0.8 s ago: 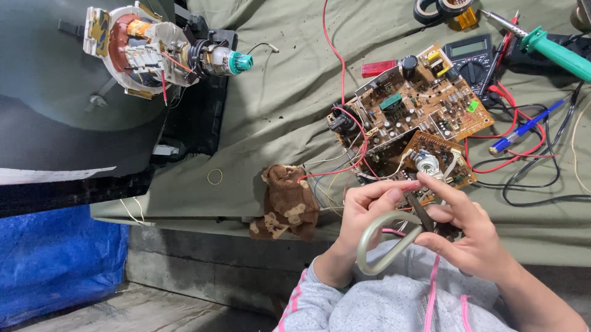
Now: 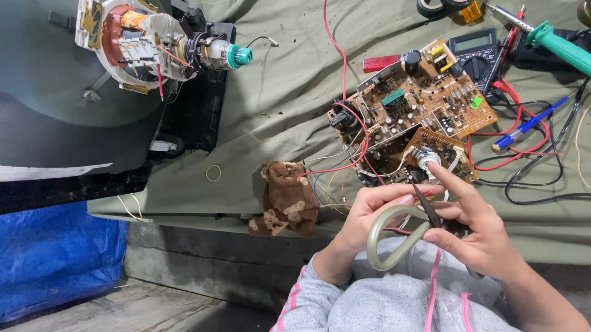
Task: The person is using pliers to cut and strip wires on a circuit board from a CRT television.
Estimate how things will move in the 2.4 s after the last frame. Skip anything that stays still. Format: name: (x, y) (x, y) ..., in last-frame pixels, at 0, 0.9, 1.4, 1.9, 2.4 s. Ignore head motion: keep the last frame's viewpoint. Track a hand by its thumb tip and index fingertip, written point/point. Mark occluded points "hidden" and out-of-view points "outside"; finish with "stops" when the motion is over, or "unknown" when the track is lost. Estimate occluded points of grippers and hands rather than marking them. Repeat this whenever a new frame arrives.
thin red circuit board wire: (423, 194) (392, 187) stops
left hand: (410, 200)/(434, 189) (416, 224)/(424, 196) (419, 221)/(427, 199) (415, 217)/(426, 198) (416, 216)/(426, 200)
right hand: (424, 240)/(436, 168) (427, 238)/(429, 184) stops

